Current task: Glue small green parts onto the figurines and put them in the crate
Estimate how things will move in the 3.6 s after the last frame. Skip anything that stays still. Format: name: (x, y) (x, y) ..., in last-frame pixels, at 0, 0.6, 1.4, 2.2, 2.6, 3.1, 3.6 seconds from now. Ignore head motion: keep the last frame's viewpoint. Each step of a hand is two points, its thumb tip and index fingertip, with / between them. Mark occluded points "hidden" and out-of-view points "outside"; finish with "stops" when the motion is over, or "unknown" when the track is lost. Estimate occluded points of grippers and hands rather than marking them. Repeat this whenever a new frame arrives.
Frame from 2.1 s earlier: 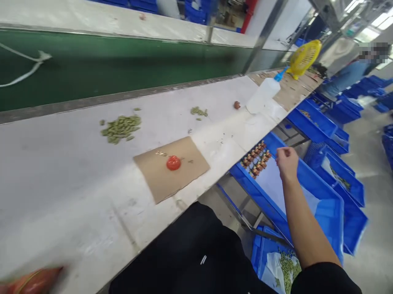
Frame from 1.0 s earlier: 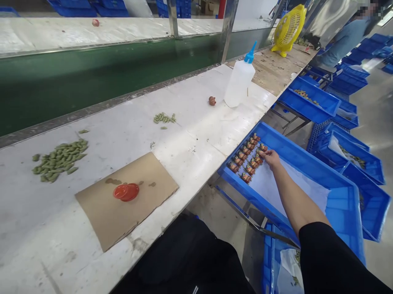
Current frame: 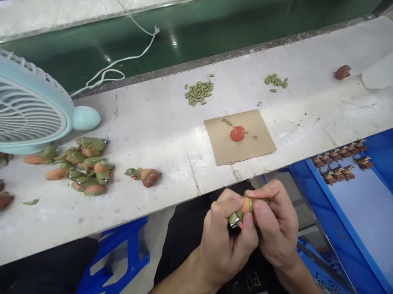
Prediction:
green and brown dinosaur figurine: (243, 211) (241, 209) (244, 211) (242, 204) (211, 205) (227, 211) (228, 205)
left hand: (248, 218)/(244, 211) (248, 215)/(241, 209) (254, 219)/(246, 214) (254, 218)/(242, 215) (226, 217)/(218, 210) (233, 217)/(230, 213) (234, 213)/(231, 207)
right hand: (259, 196)/(252, 203) (253, 193)/(249, 201) (256, 198)/(252, 201) (248, 193)/(249, 198) (220, 187)/(223, 197) (238, 195)/(236, 200) (241, 192)/(240, 196)

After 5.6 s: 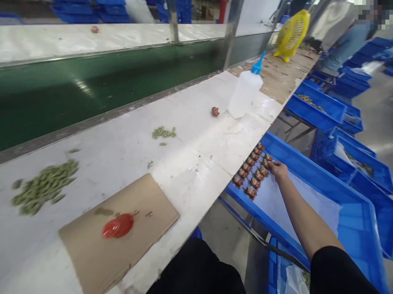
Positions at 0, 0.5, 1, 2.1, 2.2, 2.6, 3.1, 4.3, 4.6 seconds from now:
small green plastic part: hidden hidden hidden hidden (85, 258) hidden outside (91, 251) (91, 254)

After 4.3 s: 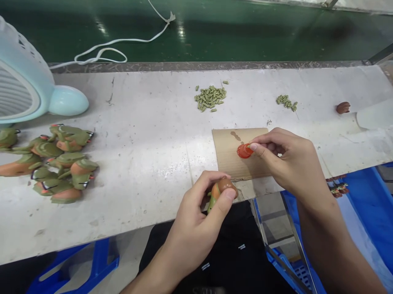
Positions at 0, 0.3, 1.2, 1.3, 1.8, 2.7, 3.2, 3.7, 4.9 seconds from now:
green and brown dinosaur figurine: (221, 193) (222, 194) (228, 195) (229, 195) (228, 196) (202, 194) (183, 186) (185, 187) (215, 190)
small green plastic part: (249, 146) (249, 147) (244, 178) (244, 177) (240, 184) (213, 174) (188, 163) (186, 166) (216, 174)
small green plastic part: hidden hidden hidden hidden hidden hidden hidden (215, 141) (255, 146)
left hand: (232, 185)/(232, 184) (235, 188)/(234, 187) (244, 194)/(244, 183) (246, 194)/(246, 183) (244, 197)/(247, 185) (208, 188)/(215, 180) (196, 177)/(197, 177) (201, 183)/(193, 182) (229, 188)/(229, 180)
right hand: (253, 145)/(250, 149) (252, 146)/(250, 151) (244, 175)/(243, 177) (244, 175)/(243, 178) (242, 181)/(241, 185) (223, 167)/(218, 152) (218, 112)/(213, 117) (201, 152)/(222, 150) (258, 146)/(256, 148)

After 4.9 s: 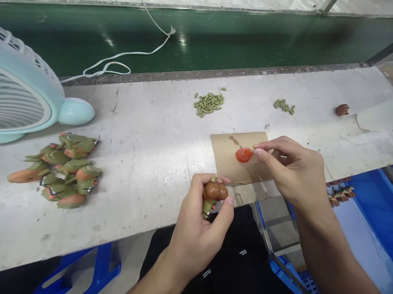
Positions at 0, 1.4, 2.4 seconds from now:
green and brown dinosaur figurine: (213, 195) (220, 197) (220, 203)
small green plastic part: (214, 179) (217, 182) (223, 190)
small green plastic part: (253, 150) (241, 183) (232, 192)
left hand: (227, 193)/(227, 184) (237, 199)/(232, 189) (238, 206)/(232, 199)
right hand: (256, 150)/(254, 153) (241, 181)/(239, 181) (233, 190)/(230, 194)

